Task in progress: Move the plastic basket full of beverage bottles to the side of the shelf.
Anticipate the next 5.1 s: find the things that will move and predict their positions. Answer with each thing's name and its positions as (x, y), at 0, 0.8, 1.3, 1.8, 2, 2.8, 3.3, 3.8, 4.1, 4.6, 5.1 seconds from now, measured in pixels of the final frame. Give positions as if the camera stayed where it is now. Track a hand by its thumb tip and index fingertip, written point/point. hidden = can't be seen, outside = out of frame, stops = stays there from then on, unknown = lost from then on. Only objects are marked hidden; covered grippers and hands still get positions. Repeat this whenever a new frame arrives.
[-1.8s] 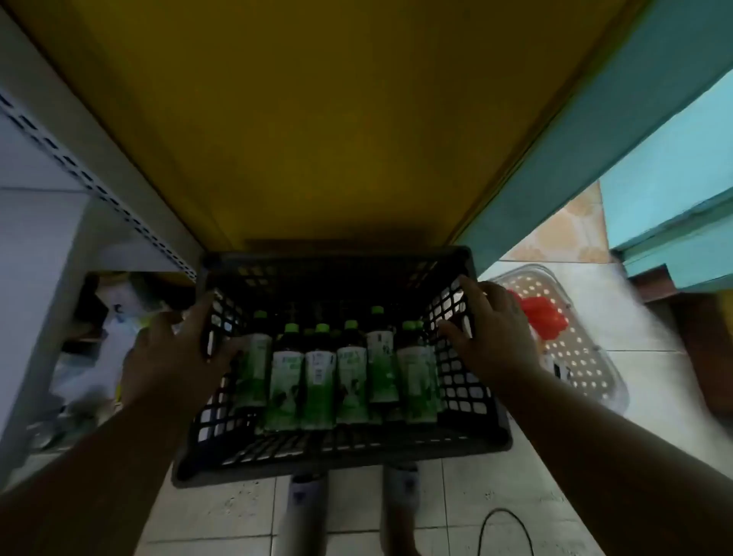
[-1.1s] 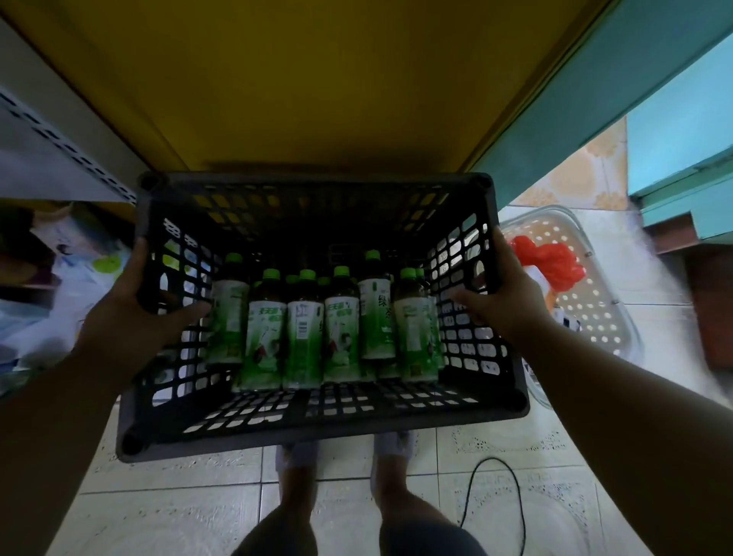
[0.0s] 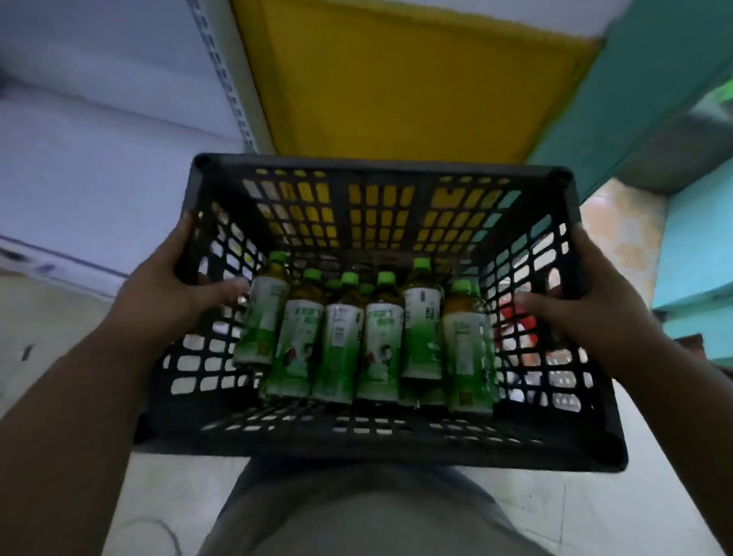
black plastic basket: (383, 312) outside outside outside outside hidden hidden hidden hidden hidden hidden
green tea bottle: (341, 340) outside outside outside outside hidden hidden hidden hidden hidden hidden
green tea bottle: (383, 338) outside outside outside outside outside hidden hidden hidden hidden hidden
green tea bottle: (421, 321) (99, 506) outside outside outside outside hidden hidden hidden hidden hidden
green tea bottle: (467, 347) (152, 478) outside outside outside outside hidden hidden hidden hidden hidden
green tea bottle: (299, 336) outside outside outside outside outside hidden hidden hidden hidden hidden
green tea bottle: (263, 312) outside outside outside outside outside hidden hidden hidden hidden hidden
right hand: (515, 302)/(556, 220) outside outside outside outside unknown

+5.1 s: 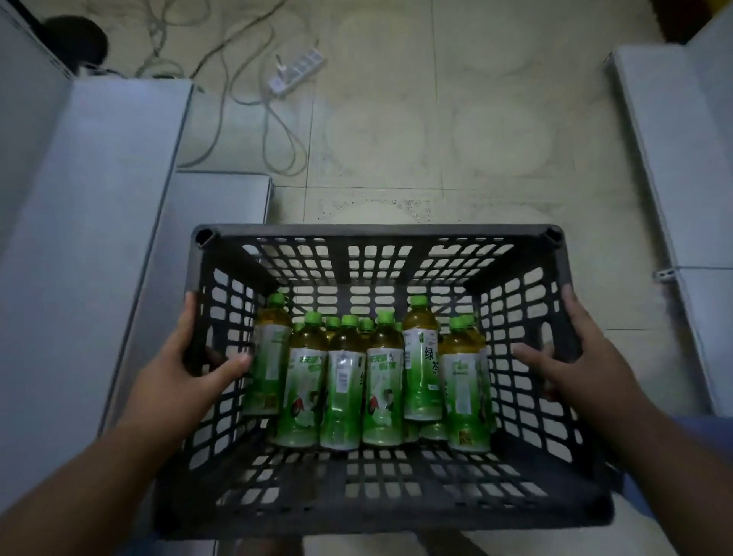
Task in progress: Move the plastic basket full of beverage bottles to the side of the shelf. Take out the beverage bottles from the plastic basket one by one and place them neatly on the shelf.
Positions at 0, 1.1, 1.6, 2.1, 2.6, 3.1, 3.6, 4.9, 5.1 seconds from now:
black plastic basket: (381, 376) (366, 360) stops
green tea bottle: (344, 385) (344, 374) (339, 376) (346, 363) (337, 364) (116, 491) outside outside outside
green tea bottle: (384, 381) (368, 366) (364, 351) stops
green tea bottle: (421, 360) (392, 354) (389, 345) stops
green tea bottle: (463, 385) (417, 370) stops
green tea bottle: (302, 382) (322, 370) (320, 356) stops
green tea bottle: (267, 357) (301, 357) (299, 347) stops
left hand: (249, 354)/(189, 285) (298, 349)/(267, 314) (307, 362)/(269, 320) (303, 363)/(266, 323) (306, 366)/(268, 322) (179, 467)/(109, 419) outside outside outside
right hand: (514, 353)/(565, 280) (424, 353)/(465, 313) (355, 376)/(378, 345) (332, 336)/(352, 325) (320, 347)/(333, 333) (79, 482)/(75, 438) outside outside outside

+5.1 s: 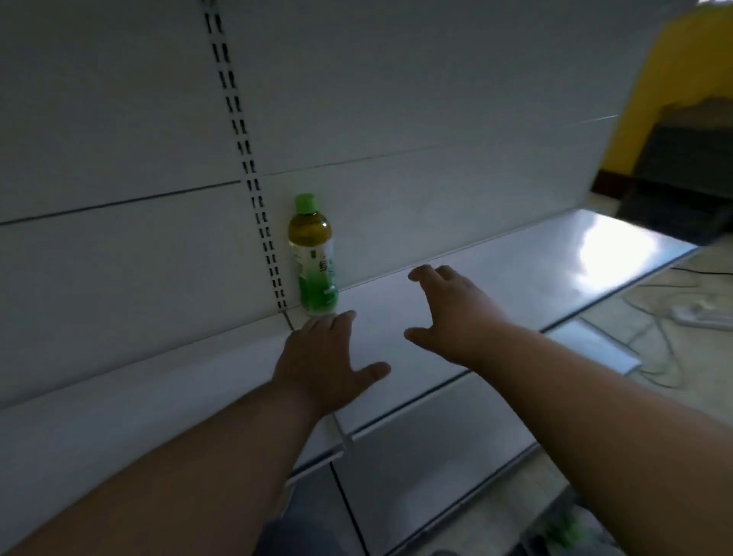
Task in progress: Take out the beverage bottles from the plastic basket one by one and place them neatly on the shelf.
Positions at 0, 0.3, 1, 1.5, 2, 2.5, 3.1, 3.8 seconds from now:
green tea bottle: outside outside outside outside outside (715, 479) (404, 280) (358, 258)
left hand: (389, 359)/(352, 305) (649, 539)/(590, 406) outside/(688, 538) outside outside outside/(575, 425) (402, 349)/(339, 308) (384, 348)/(326, 317)
right hand: (402, 333)/(411, 274) (711, 520)/outside outside outside outside (666, 485)/(688, 354) (385, 278)/(399, 241) (351, 279)/(368, 259)

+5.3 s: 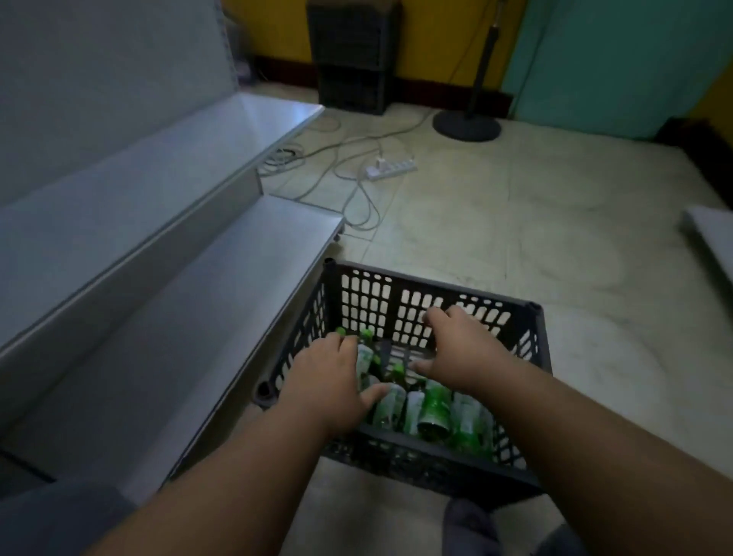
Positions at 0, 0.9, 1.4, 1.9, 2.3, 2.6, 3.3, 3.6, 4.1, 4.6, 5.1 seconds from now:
green tea bottle: (436, 404) (434, 398) (334, 300) outside outside outside outside stops
green tea bottle: (467, 422) (467, 422) (467, 422) (467, 422) (467, 422) (467, 422) (467, 422) (467, 422) (467, 422) (467, 422) (488, 413)
left hand: (394, 379)/(360, 332) (416, 389)/(376, 352) (341, 356)/(293, 303) outside outside outside outside (7, 282)/outside (392, 350)/(353, 291) (461, 378)/(414, 331) (461, 374)/(415, 332)
right hand: (408, 364)/(424, 319) (413, 380)/(440, 360) (308, 298)/(333, 252) outside outside outside outside (27, 270)/(7, 195) (403, 330)/(418, 272) (470, 373)/(499, 355) (470, 390)/(499, 378)

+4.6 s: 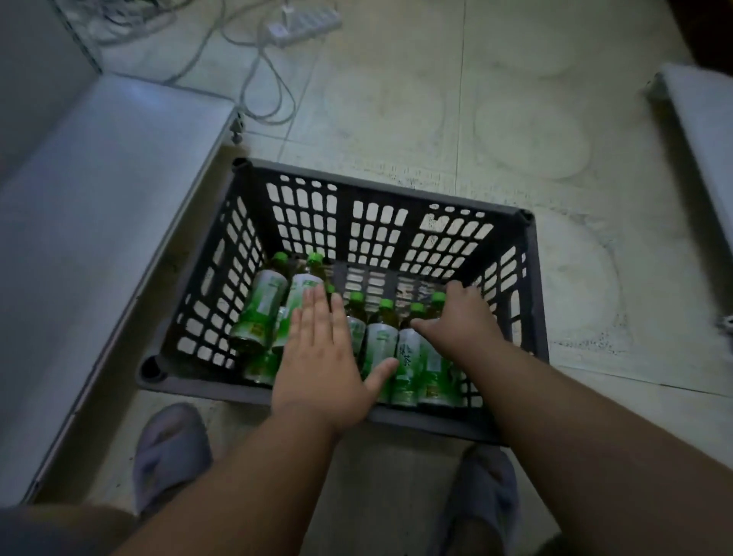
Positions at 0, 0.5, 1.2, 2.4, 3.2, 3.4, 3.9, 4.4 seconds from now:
green tea bottle: (439, 355) (434, 353) hidden outside outside stops
left hand: (392, 348)/(325, 286) (392, 342)/(328, 284) outside outside outside outside (102, 334)/(15, 242) (265, 292)/(209, 224)
right hand: (409, 321)/(445, 291) (413, 330)/(446, 309) unknown

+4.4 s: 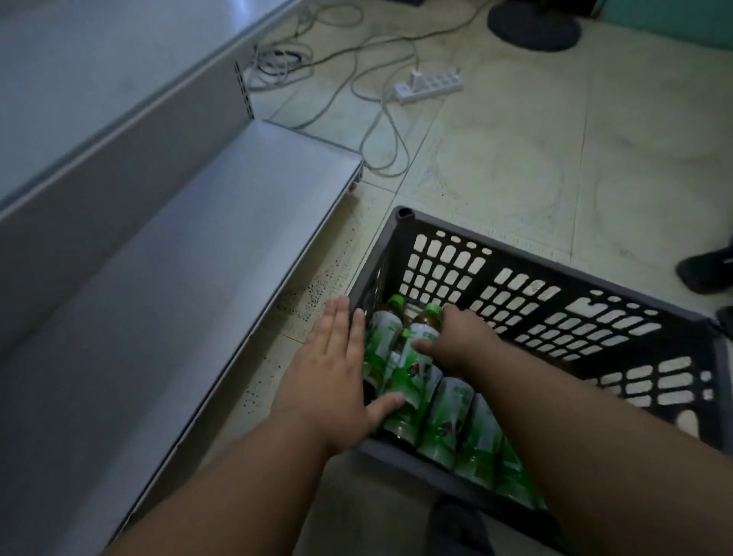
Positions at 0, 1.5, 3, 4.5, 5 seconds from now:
green tea bottle: (413, 373) hidden outside hidden hidden
green tea bottle: (381, 344) (381, 344) (381, 344) (381, 344) (408, 328)
left hand: (405, 387)/(356, 300) outside outside (459, 351)/(394, 277) (449, 349)/(391, 291)

